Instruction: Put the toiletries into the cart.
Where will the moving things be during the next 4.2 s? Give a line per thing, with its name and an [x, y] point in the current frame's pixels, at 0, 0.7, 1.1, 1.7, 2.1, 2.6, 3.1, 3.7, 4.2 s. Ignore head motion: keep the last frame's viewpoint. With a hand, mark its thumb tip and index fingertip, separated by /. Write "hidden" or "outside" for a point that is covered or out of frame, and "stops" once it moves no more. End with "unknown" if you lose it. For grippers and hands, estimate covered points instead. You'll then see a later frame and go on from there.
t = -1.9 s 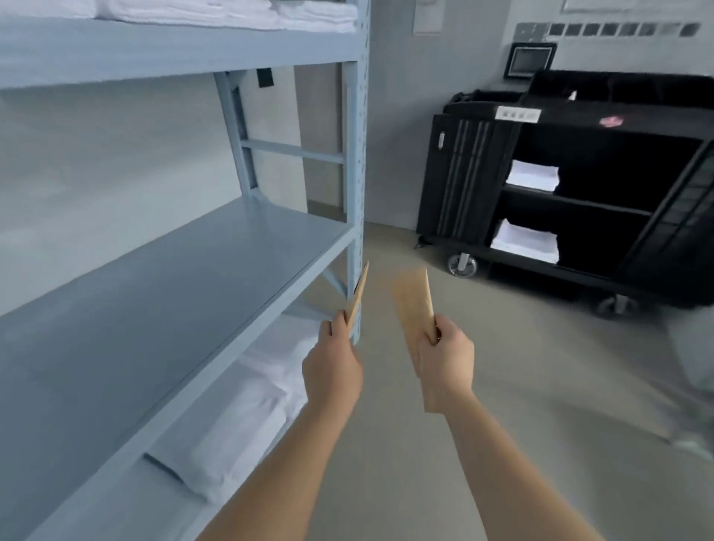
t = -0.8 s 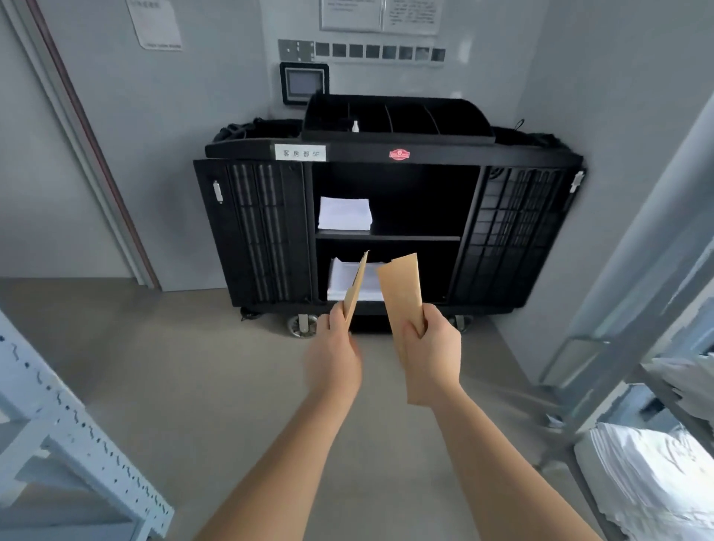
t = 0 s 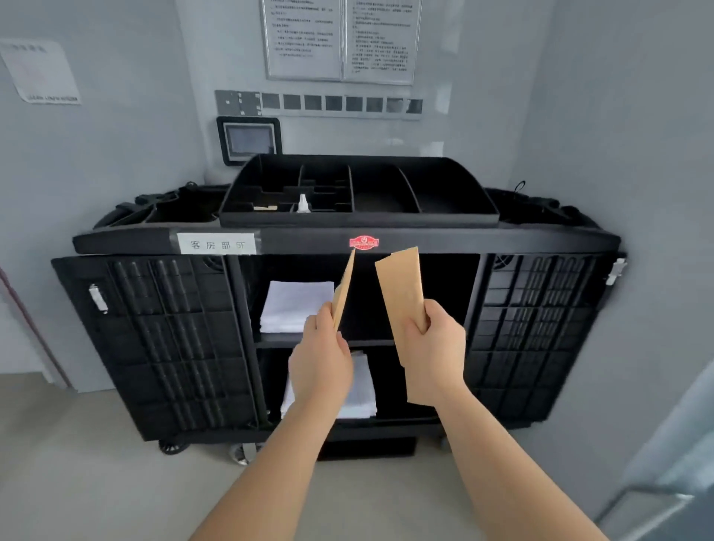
short kraft paper packet: [394, 303] [370, 171] [366, 182] [357, 204] [359, 207] [359, 207] [359, 207] [358, 202] [357, 196]
long kraft paper packet: [413, 321] [377, 173] [374, 178] [365, 197] [373, 198] [366, 192] [380, 191] stops
long kraft paper packet: [343, 293] [340, 153] [344, 139] [344, 156] stops
left hand: [335, 329]/[328, 302] [339, 174]/[331, 157] [342, 156]/[336, 142] [340, 171]/[336, 158] stops
right hand: [412, 321]/[415, 328] [378, 175]/[379, 175] [371, 182]/[373, 180] [360, 200]/[367, 200] [369, 199]/[379, 202] [362, 214]/[365, 204] [377, 206]/[381, 202] [355, 212]/[352, 204] [357, 201]/[354, 197]

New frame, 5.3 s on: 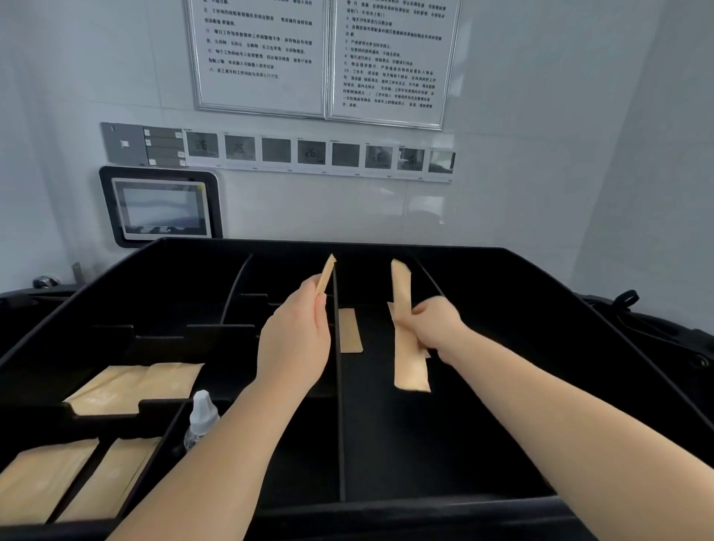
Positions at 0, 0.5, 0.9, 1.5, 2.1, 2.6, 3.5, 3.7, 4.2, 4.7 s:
long kraft paper packet: [407, 327] [389, 363] [386, 358] [403, 325] stops
short kraft paper packet: [324, 281] [324, 285] [326, 288] [327, 288] [323, 280] [365, 287] [357, 325] [355, 325] [347, 318] [345, 318]
left hand: [323, 292]/[323, 274] [324, 296]/[323, 279] [325, 298]/[325, 282] [324, 298]/[326, 282] [319, 291]/[324, 277] [357, 275]/[357, 258] [323, 314]/[313, 284] stops
right hand: [392, 315]/[404, 319] [377, 352]/[398, 340] [388, 402]/[376, 363] [418, 339]/[406, 316] [377, 319]/[384, 295] [363, 301]/[362, 298] [349, 341]/[365, 327] [347, 355]/[349, 335] [362, 352]/[344, 322] [354, 333]/[350, 311]

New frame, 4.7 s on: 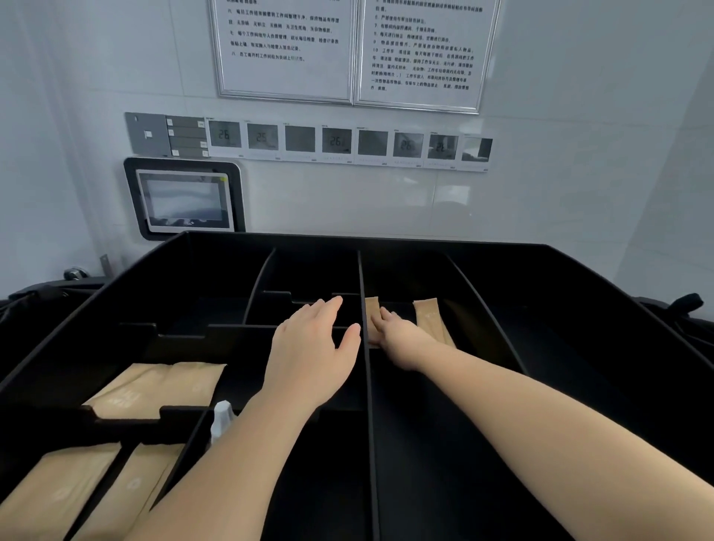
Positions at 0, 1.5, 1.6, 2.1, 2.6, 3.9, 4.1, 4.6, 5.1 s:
short kraft paper packet: [373, 320] outside outside hidden hidden hidden hidden hidden hidden
right hand: [380, 336]/[377, 312] outside unknown

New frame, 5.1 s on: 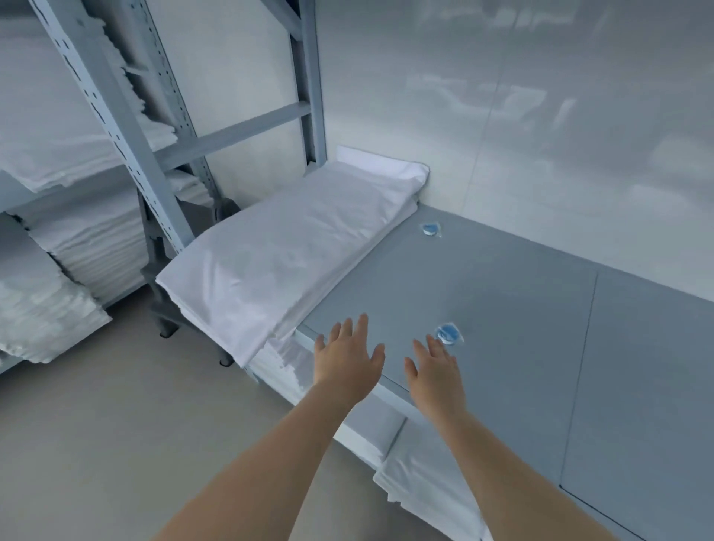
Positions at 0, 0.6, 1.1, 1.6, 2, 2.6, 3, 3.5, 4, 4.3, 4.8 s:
blue wrapped round soap: [448, 334] [452, 298] [454, 275] [450, 270] [455, 280] [540, 303] [618, 447] outside hidden hidden hidden
blue wrapped round soap: [431, 230] [431, 230] [431, 230] [435, 238] [434, 271] [496, 273] [555, 363] outside hidden hidden hidden
left hand: [378, 340]/[360, 308] [411, 295]/[403, 267] [435, 247]/[433, 224] [438, 243]/[438, 228] [430, 267]/[435, 266] [503, 274]/[514, 259] [562, 372]/[578, 354] outside unknown
right hand: [409, 355]/[416, 334] [433, 325]/[441, 302] [445, 276]/[450, 262] [440, 265]/[446, 266] [450, 284]/[446, 268] [523, 301]/[527, 284] [582, 431]/[596, 415] outside unknown

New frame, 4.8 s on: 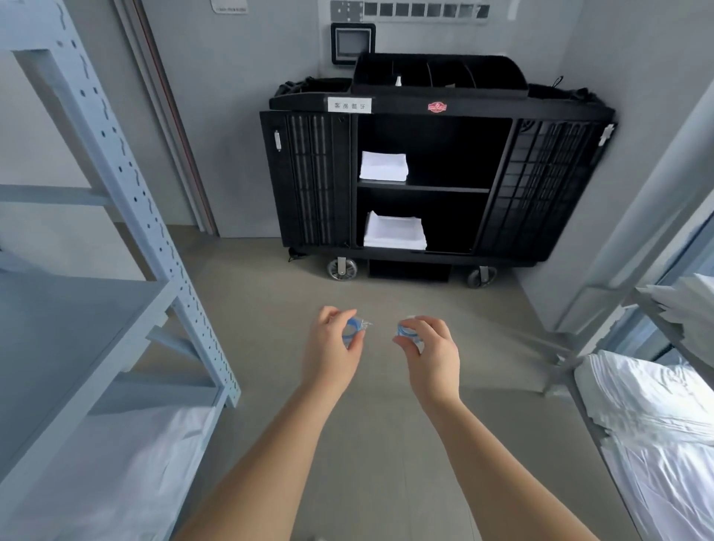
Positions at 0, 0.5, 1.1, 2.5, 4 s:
blue wrapped round soap: [409, 334] [396, 217] [418, 154] [406, 65] [395, 80]
blue wrapped round soap: [354, 328] [365, 211] [391, 148] [388, 60] [391, 70]
left hand: [360, 329]/[352, 311] [369, 215]/[365, 204] [395, 150]/[393, 142] [390, 64]/[390, 55] [392, 75]/[393, 64]
right hand: [400, 338]/[399, 327] [392, 220]/[390, 213] [413, 155]/[413, 151] [403, 68]/[402, 61] [393, 76]/[391, 70]

